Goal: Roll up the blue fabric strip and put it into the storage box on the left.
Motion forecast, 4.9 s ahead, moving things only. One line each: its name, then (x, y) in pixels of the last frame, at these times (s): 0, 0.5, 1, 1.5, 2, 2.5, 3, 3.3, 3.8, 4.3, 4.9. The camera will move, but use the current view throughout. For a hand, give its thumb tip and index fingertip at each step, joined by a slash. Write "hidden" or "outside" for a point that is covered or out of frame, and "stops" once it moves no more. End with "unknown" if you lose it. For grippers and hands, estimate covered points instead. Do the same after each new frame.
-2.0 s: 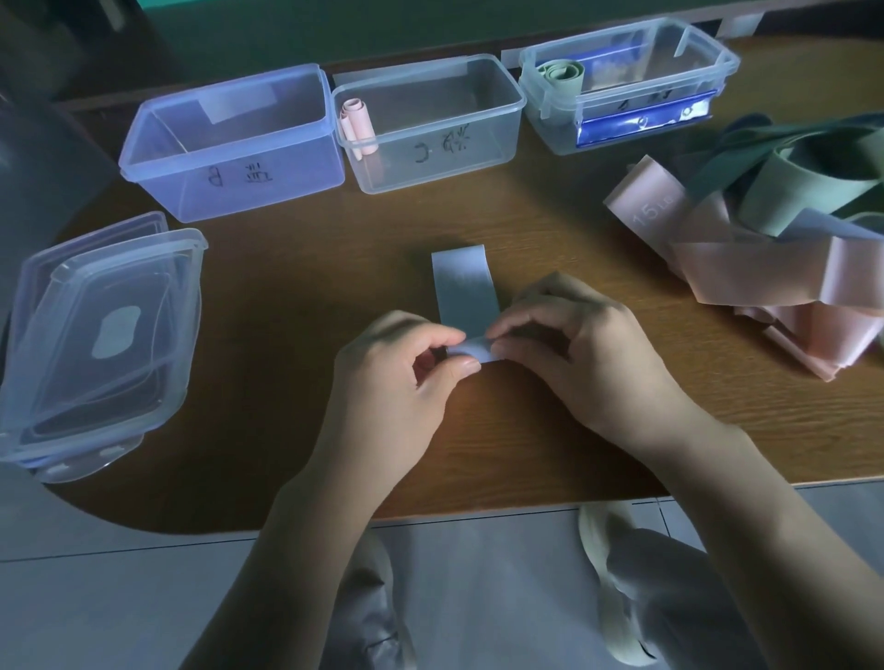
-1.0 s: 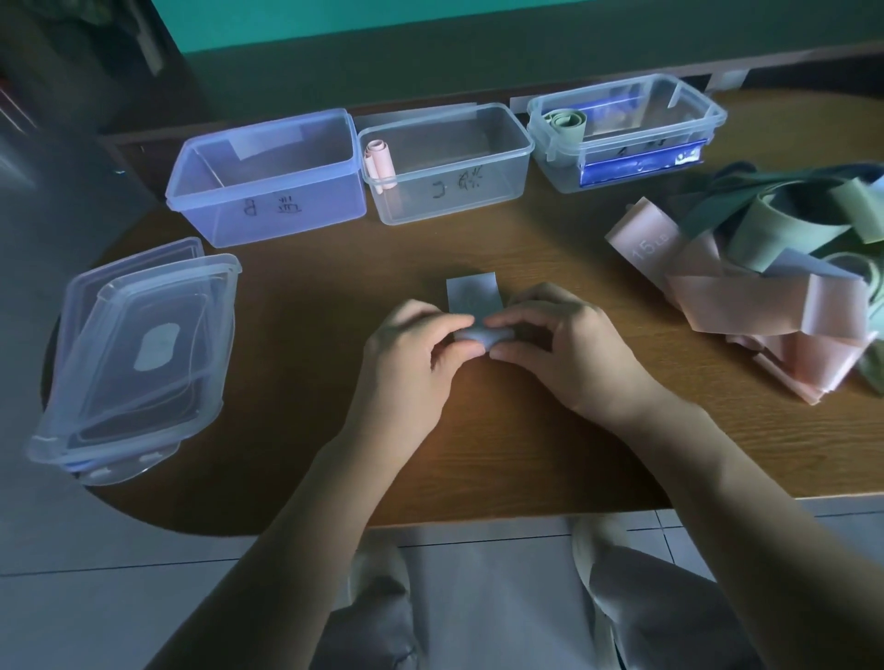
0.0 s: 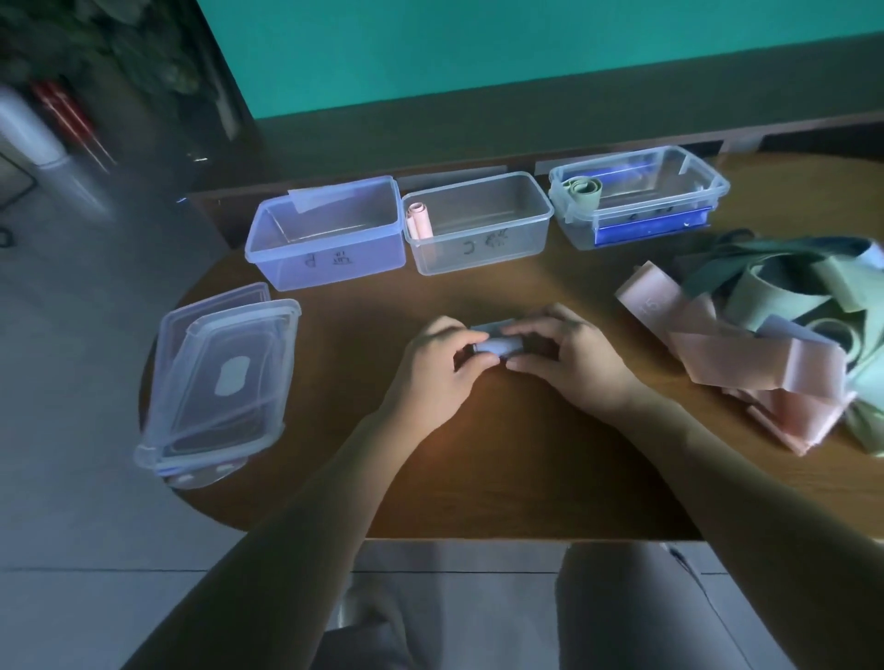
blue fabric strip: (497, 341) (494, 338) (494, 321) (494, 302) (487, 301) (388, 238) (296, 190) (300, 224) (285, 236) stops
left hand: (490, 355)/(481, 336) (494, 349)/(482, 327) (488, 337)/(490, 304) (485, 308)/(485, 290) (477, 307)/(477, 293) (371, 242)/(367, 226) (243, 205)/(246, 193) (250, 221)/(259, 214) (249, 224)/(254, 218) stops
right hand: (513, 365)/(505, 332) (514, 337)/(504, 315) (508, 317)/(503, 301) (500, 307)/(500, 286) (498, 302)/(498, 288) (388, 225)/(391, 224) (289, 170)/(288, 163) (288, 209)/(288, 201) (274, 227)/(276, 222) (280, 224)/(296, 216) (279, 225)/(293, 222)

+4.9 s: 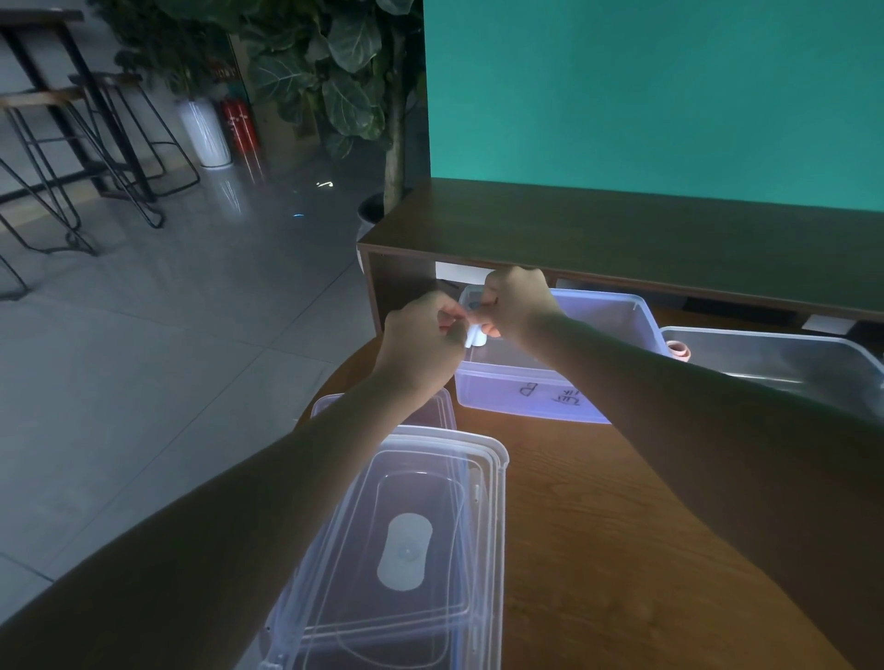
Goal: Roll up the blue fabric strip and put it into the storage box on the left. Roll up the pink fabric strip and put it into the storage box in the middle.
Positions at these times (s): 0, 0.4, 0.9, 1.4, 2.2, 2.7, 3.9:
left hand: (458, 318)/(463, 316) (462, 315)/(462, 305) (466, 313)/(466, 296) (529, 396)/(541, 368) outside outside unknown
right hand: (474, 317)/(490, 318) (496, 324)/(492, 313) (522, 316)/(506, 309) (661, 403)/(661, 410) outside outside unknown

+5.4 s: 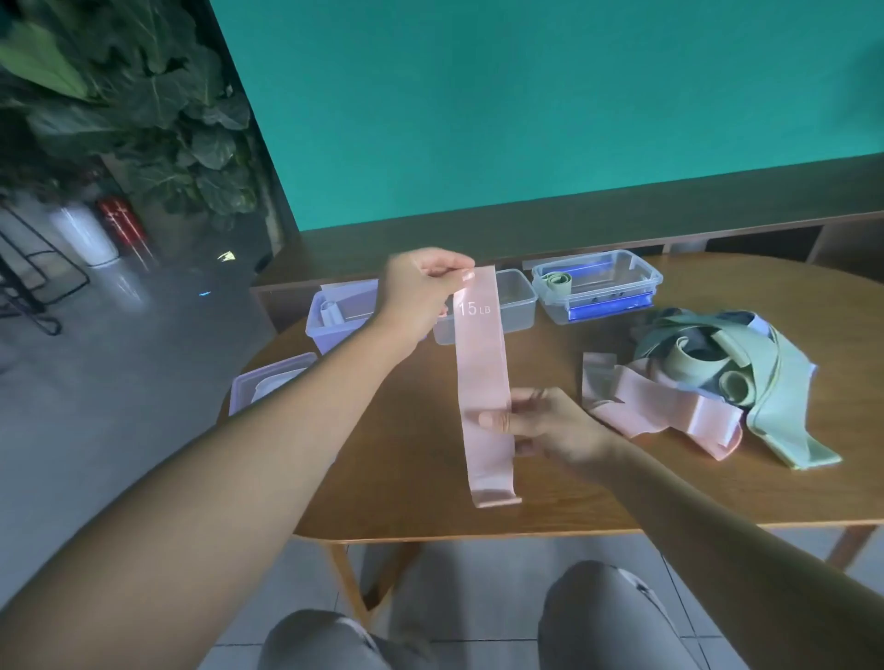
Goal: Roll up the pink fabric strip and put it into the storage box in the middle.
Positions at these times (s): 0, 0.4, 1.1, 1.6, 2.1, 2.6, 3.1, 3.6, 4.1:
pink fabric strip: (483, 387) (495, 392) (500, 401) (508, 418) (510, 422) (511, 370) (483, 300) (490, 307) (499, 269)
left hand: (465, 273)/(469, 264) (467, 323)/(472, 315) (511, 445)/(511, 443) (523, 500)/(516, 482) (528, 503)/(523, 496) (490, 302)/(499, 303) (462, 130)/(454, 129) (470, 80)/(451, 55) (495, 130)/(491, 95)
right hand: (483, 416)/(472, 408) (511, 442)/(513, 422) (538, 458)/(540, 451) (541, 506)/(542, 499) (541, 516)/(541, 499) (525, 320)/(529, 319) (477, 176)/(485, 196) (488, 191)/(482, 197) (492, 197)/(493, 200)

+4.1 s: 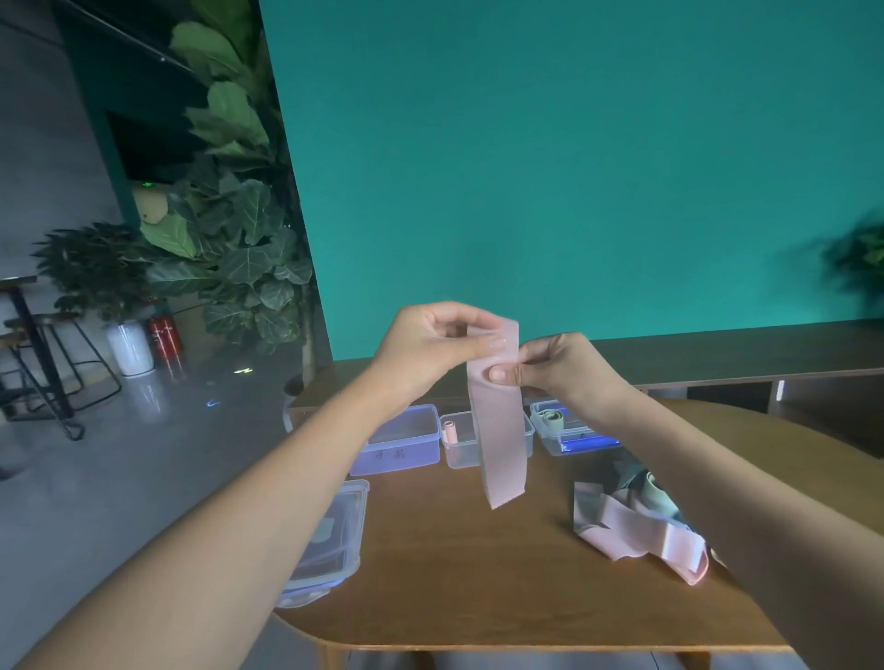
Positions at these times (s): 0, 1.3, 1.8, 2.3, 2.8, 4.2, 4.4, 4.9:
pink fabric strip: (499, 413) (462, 456) (484, 473) (519, 460) (495, 435) (475, 449) (472, 480) (486, 461)
left hand: (495, 347)/(493, 329) (499, 320)/(496, 325) (487, 331)/(496, 335) (489, 335)/(492, 343) (461, 349)/(462, 330) (481, 380)/(480, 367) (476, 379)/(477, 355) (474, 394)/(470, 369)
right hand: (493, 375)/(494, 375) (451, 363)/(465, 355) (454, 378)/(460, 355) (474, 359)/(491, 374) (511, 355)/(519, 365) (529, 357)/(525, 376) (499, 360)/(503, 395) (483, 394)/(489, 388)

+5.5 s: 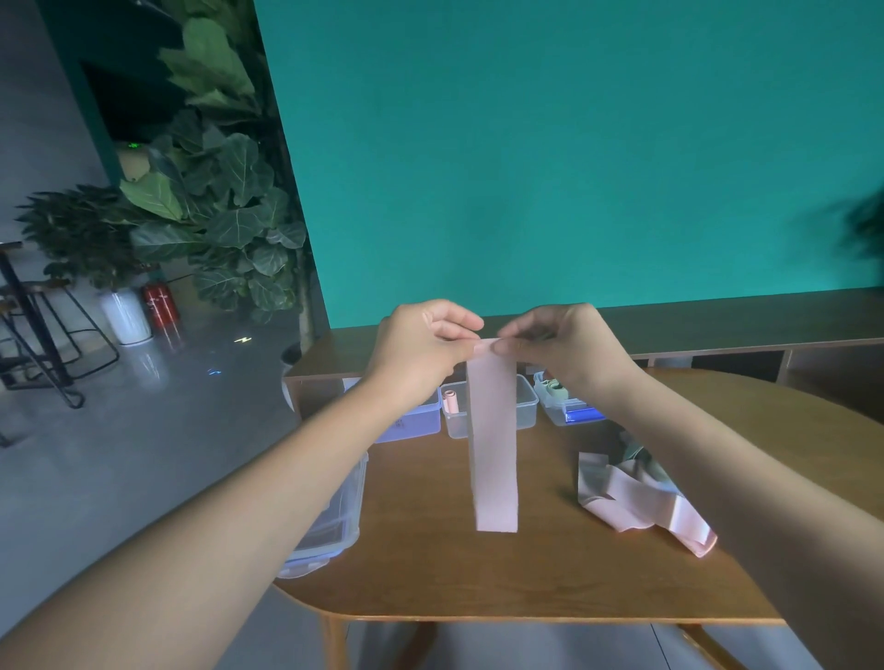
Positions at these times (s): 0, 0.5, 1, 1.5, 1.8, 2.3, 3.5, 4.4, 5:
pink fabric strip: (493, 435) (502, 439) (506, 418) (503, 443) (507, 527) (511, 540) (512, 534) (515, 499) (514, 500)
left hand: (488, 341)/(479, 326) (486, 342)/(486, 326) (489, 344)/(492, 345) (486, 429)/(491, 430) (506, 555)/(500, 549) (500, 596)/(501, 589) (511, 579)/(509, 576) (524, 563)/(522, 554) (525, 573)/(521, 568)
right hand: (495, 344)/(501, 342) (500, 347)/(507, 342) (502, 344)/(508, 343) (498, 434)/(507, 430) (520, 558)/(523, 550) (532, 530)/(530, 530) (508, 467)/(511, 465) (526, 483)/(528, 477) (537, 572)/(540, 571)

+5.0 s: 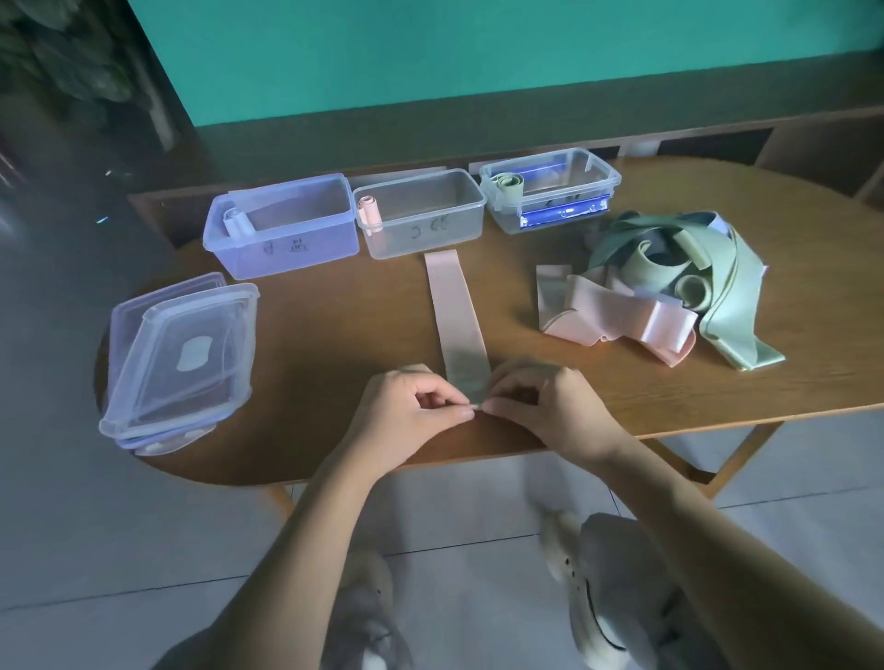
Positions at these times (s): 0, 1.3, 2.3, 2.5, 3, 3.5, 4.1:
left hand: (472, 409)/(467, 405) (470, 403)/(469, 409) (466, 392)/(447, 396) (467, 390)/(469, 398) (473, 400)/(470, 403) (465, 389)/(464, 389) (469, 387)/(467, 387)
right hand: (487, 406)/(490, 404) (490, 410)/(482, 411) (488, 400)/(505, 401) (487, 399)/(504, 393) (484, 397)/(476, 398) (488, 392)/(493, 389) (484, 387)/(482, 384)

